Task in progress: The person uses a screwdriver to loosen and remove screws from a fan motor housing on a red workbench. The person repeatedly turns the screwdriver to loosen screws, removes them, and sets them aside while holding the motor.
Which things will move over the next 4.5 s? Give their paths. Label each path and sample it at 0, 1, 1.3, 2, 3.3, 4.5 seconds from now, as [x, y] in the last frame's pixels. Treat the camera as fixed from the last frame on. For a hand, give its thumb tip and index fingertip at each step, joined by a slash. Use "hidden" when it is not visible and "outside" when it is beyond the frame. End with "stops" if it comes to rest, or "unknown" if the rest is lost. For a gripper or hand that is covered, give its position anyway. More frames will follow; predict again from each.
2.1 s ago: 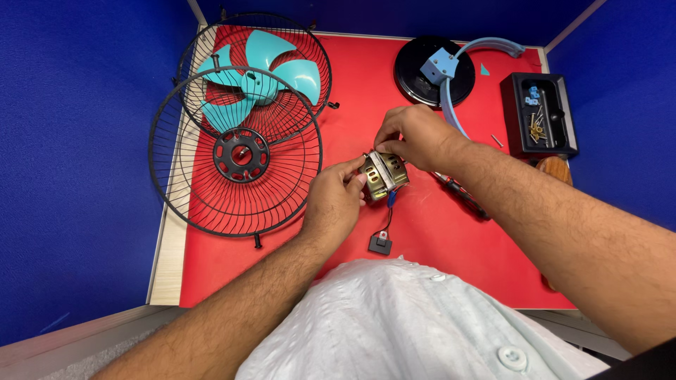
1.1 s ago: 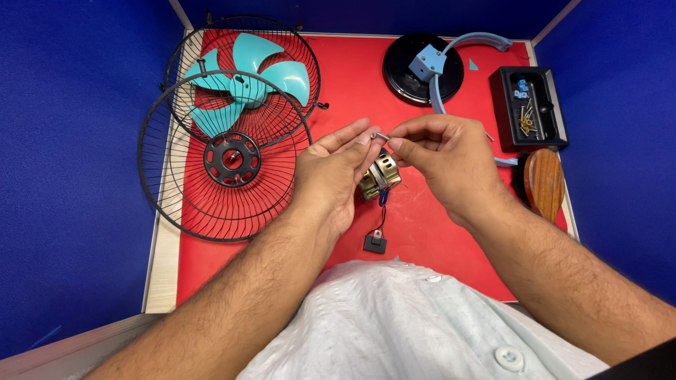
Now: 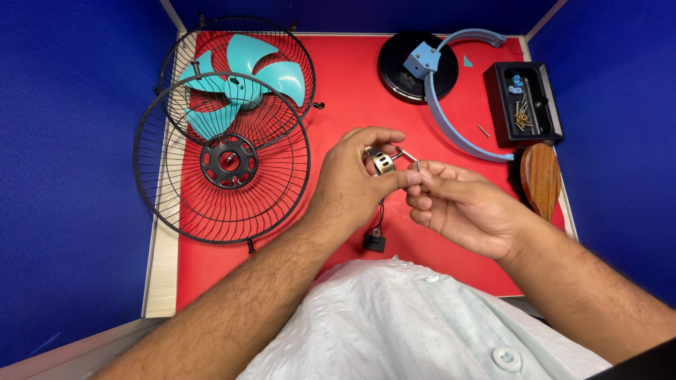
black and red screwdriver: [410, 157] [410, 157] [410, 157] [443, 180] [444, 180] [448, 182]
long silver screw: [418, 167] [484, 128] [481, 137] stops
left hand: [416, 179]/[401, 137] [364, 158]/[364, 156] [367, 168]/[358, 156] [379, 188]/[348, 148] [397, 185]/[370, 172] [381, 204]/[375, 161]
right hand: [423, 169]/[417, 177] [488, 123]/[493, 123] [497, 118]/[500, 115] [446, 197]/[452, 177] stops

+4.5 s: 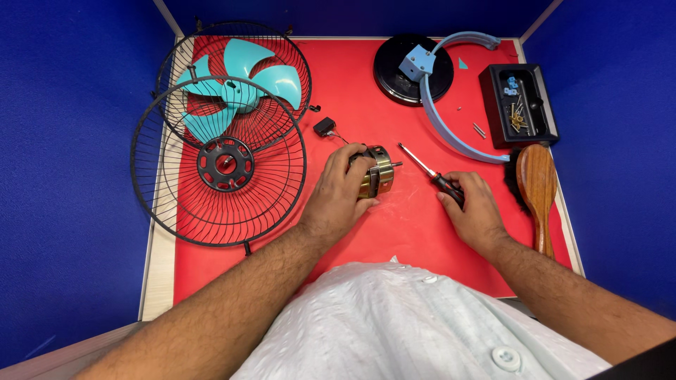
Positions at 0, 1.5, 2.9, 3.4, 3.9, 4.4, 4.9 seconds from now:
brass-colored fan motor with wired capacitor: [373, 172] [367, 185] [347, 191] [342, 190] [347, 187] [345, 190] [348, 194]
black and red screwdriver: [440, 182] [451, 185] [426, 213] [415, 209] [421, 216] [415, 203] [410, 208]
left hand: [376, 204]/[369, 162] [370, 212]/[357, 153] [340, 213]/[338, 171] [334, 212]/[333, 167] [338, 211]/[345, 173] [338, 212]/[344, 176] [339, 214]/[346, 179]
right hand: [441, 197]/[449, 180] [471, 198]/[466, 185] [443, 218]/[442, 204] [441, 203]/[437, 192] [447, 213]/[442, 201] [457, 182]/[454, 173] [460, 174]/[455, 172]

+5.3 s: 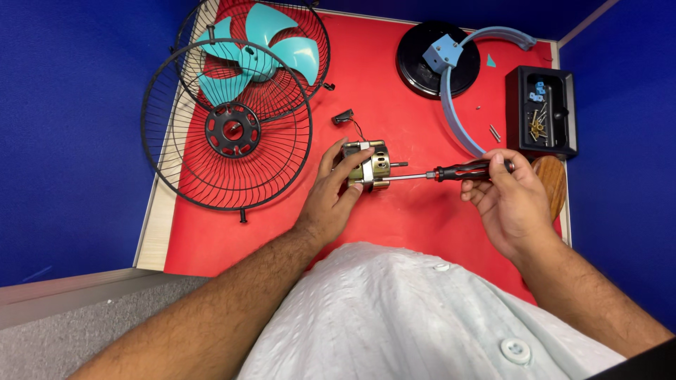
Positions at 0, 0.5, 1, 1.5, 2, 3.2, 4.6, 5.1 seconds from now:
right hand: [496, 154]/[488, 160] [498, 161]/[487, 161] [494, 160]/[484, 161] [494, 158]/[483, 160] [494, 158]/[481, 162] [498, 168]/[492, 166] [485, 168]/[472, 185] [464, 183]/[464, 176]

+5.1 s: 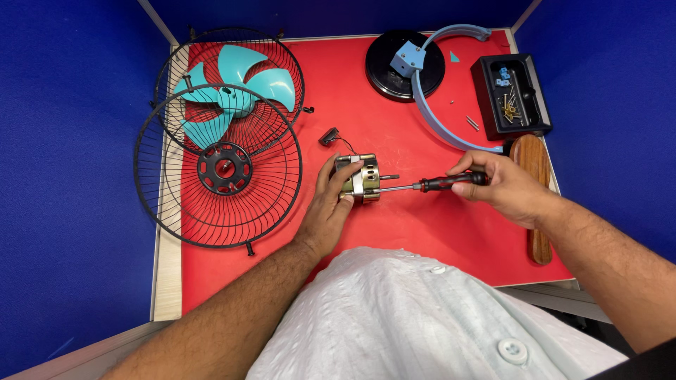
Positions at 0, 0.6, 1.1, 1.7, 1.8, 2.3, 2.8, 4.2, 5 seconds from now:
right hand: [453, 188]/[451, 182] [454, 201]/[449, 187] [454, 176]/[453, 195] [453, 185]/[445, 178] [452, 184]/[444, 178] [450, 182]/[445, 179] [450, 173]/[450, 186] [457, 174]/[445, 179] [458, 169]/[453, 172]

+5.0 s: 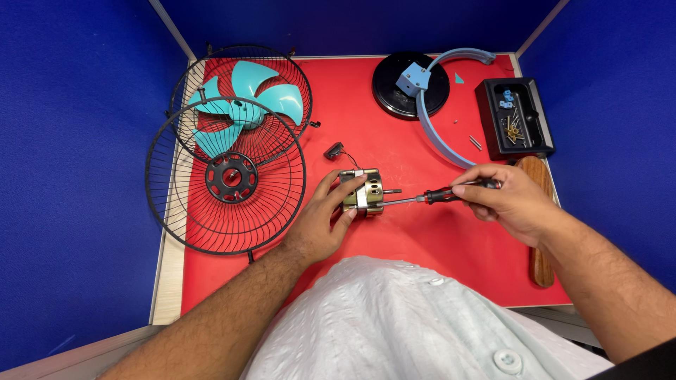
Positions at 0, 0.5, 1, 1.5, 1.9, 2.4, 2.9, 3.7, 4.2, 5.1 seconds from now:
right hand: [465, 189]/[460, 192] [462, 187]/[459, 188] [462, 185]/[460, 191] [459, 189]/[454, 190] [457, 181]/[457, 197] [460, 172]/[457, 198] [456, 174]/[458, 199] [461, 187]/[453, 178] [458, 182]/[455, 189] [462, 166]/[469, 201]

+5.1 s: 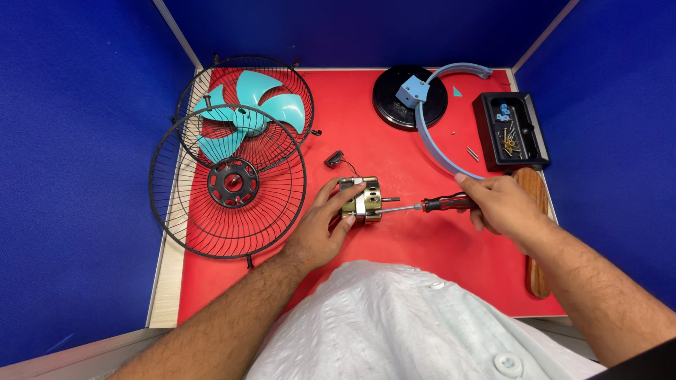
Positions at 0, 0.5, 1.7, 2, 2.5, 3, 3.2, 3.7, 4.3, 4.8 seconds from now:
right hand: [463, 177]/[470, 212] [463, 177]/[462, 207] [459, 181]/[466, 197] [464, 176]/[463, 197] [457, 188]/[459, 202] [457, 195]/[457, 194] [462, 177]/[468, 204] [460, 185]/[462, 209] [458, 184]/[465, 208] [461, 184]/[455, 200]

